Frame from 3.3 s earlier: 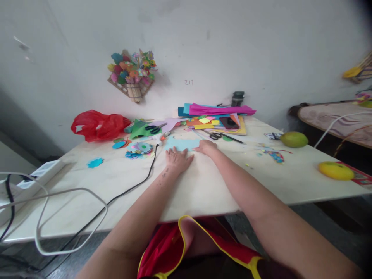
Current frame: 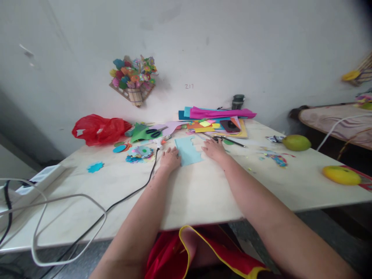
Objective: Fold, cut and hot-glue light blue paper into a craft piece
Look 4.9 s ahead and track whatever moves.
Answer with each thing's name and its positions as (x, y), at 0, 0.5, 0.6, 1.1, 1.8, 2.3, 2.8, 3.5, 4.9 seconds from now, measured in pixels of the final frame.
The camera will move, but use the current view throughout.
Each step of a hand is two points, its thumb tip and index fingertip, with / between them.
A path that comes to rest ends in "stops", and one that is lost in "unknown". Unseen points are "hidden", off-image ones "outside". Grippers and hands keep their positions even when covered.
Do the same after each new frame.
light blue paper sheet: (188, 151) (186, 148) (187, 146) (184, 148) (179, 151) (179, 151) (179, 151) (179, 151) (183, 158)
white hot glue gun: (162, 142) (162, 142) (162, 142) (163, 142) (161, 144) (158, 139) (167, 125) (184, 132) (187, 137)
thin light blue paper strip: (212, 145) (221, 148) stops
left hand: (180, 157)/(180, 153) (168, 152)/(169, 148) (164, 152)/(164, 149) (161, 152)/(159, 152) (162, 151)/(162, 151) (162, 153)/(163, 152) (158, 145)/(155, 142) (158, 167)/(155, 151) (174, 154)/(175, 154)
right hand: (202, 147)/(202, 143) (182, 159)/(183, 153) (180, 158)/(184, 154) (179, 160)/(181, 152) (162, 146)/(163, 145) (161, 142)/(162, 138) (166, 128)/(166, 128) (180, 138)/(183, 138) (182, 144)/(183, 143)

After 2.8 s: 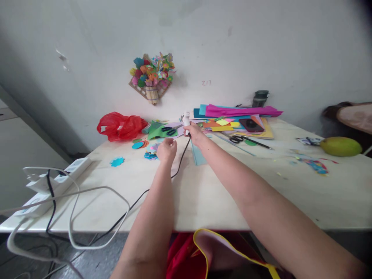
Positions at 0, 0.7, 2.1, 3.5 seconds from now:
white hot glue gun: (186, 122) (204, 129) (206, 136) (199, 140)
left hand: (175, 142)/(173, 140) (176, 165)/(172, 148) (192, 152)/(192, 152) (183, 141)/(184, 142)
right hand: (184, 126)/(184, 126) (198, 136)/(202, 136) (199, 142)/(201, 141) (197, 148)/(194, 146)

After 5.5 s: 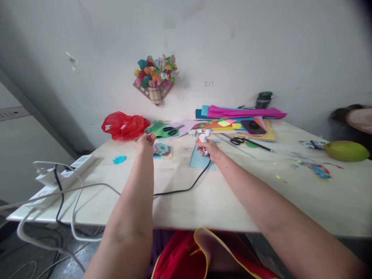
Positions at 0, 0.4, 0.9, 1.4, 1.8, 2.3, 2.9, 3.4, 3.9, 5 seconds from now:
white hot glue gun: (202, 137) (204, 137) (205, 138) (204, 136) (209, 134) (209, 136) (209, 135) (212, 133) stops
left hand: (145, 133)/(147, 133) (170, 133)/(171, 135) (144, 128)/(144, 132) (153, 123)/(154, 131) (190, 144)/(191, 139) (190, 152)/(192, 152) (187, 148)/(186, 149) (191, 150)/(190, 148) (190, 151)/(190, 149) (189, 152)/(190, 150)
right hand: (198, 145)/(197, 143) (200, 143)/(199, 141) (199, 143)/(199, 142) (199, 143)/(199, 141) (203, 137)/(204, 138) (203, 139)/(205, 140) (203, 138)/(205, 139) (205, 135)/(206, 136) (206, 136)/(207, 137) (206, 136)/(208, 139)

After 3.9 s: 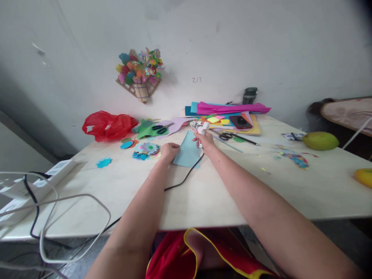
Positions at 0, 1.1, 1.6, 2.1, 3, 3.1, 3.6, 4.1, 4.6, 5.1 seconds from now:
white hot glue gun: (201, 130) (202, 131) (199, 134) (197, 134) (193, 133) (193, 133) (192, 131) (192, 132) stops
right hand: (194, 133)/(196, 134) (195, 133)/(197, 136) (192, 137)/(195, 142) (190, 137)/(193, 143) (185, 137)/(190, 141) (185, 137)/(190, 140) (185, 135)/(189, 138) (185, 135)/(189, 139) (185, 138)/(190, 142) (188, 136)/(190, 142)

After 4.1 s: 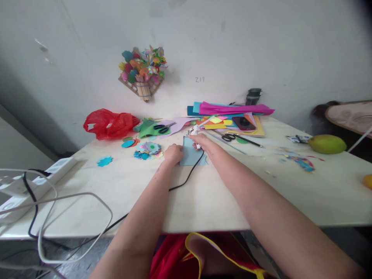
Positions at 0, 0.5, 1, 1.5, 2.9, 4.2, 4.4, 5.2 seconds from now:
light blue paper sheet: (191, 154) (191, 154) (191, 155) (191, 155) (188, 152) (186, 150) stops
white hot glue gun: (195, 132) (195, 134) (197, 134) (196, 134) (196, 136) (191, 135) (191, 135) (192, 139)
left hand: (181, 152)/(182, 148) (181, 153)/(183, 148) (180, 152)/(183, 148) (180, 153)/(183, 149) (177, 153)/(176, 152) (174, 155)/(174, 152) stops
right hand: (187, 135)/(191, 139) (188, 138)/(193, 142) (190, 136)/(192, 143) (189, 136)/(192, 142) (189, 139)/(192, 144) (185, 137)/(188, 139) (185, 138)/(188, 141) (187, 144)/(191, 147)

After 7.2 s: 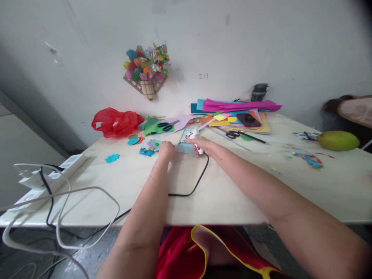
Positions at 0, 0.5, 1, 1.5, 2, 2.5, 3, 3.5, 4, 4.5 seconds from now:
white hot glue gun: (194, 136) (193, 137) (192, 136) (192, 139) (192, 140) (195, 140) (199, 133) (194, 133) (201, 133) (201, 134)
left hand: (174, 151)/(175, 149) (173, 152)/(171, 150) (172, 151)/(171, 150) (172, 152)/(173, 151) (172, 152)/(173, 151) (164, 145)/(163, 144) (171, 144)/(171, 141) (174, 145)/(173, 142) unknown
right hand: (186, 140)/(191, 144) (186, 140)/(191, 146) (186, 140)/(191, 147) (186, 143)/(191, 147) (186, 145)/(192, 148) (188, 144)/(191, 149) (192, 137)/(194, 139) (186, 137)/(187, 139) (192, 134)/(193, 136) (192, 136)/(194, 138)

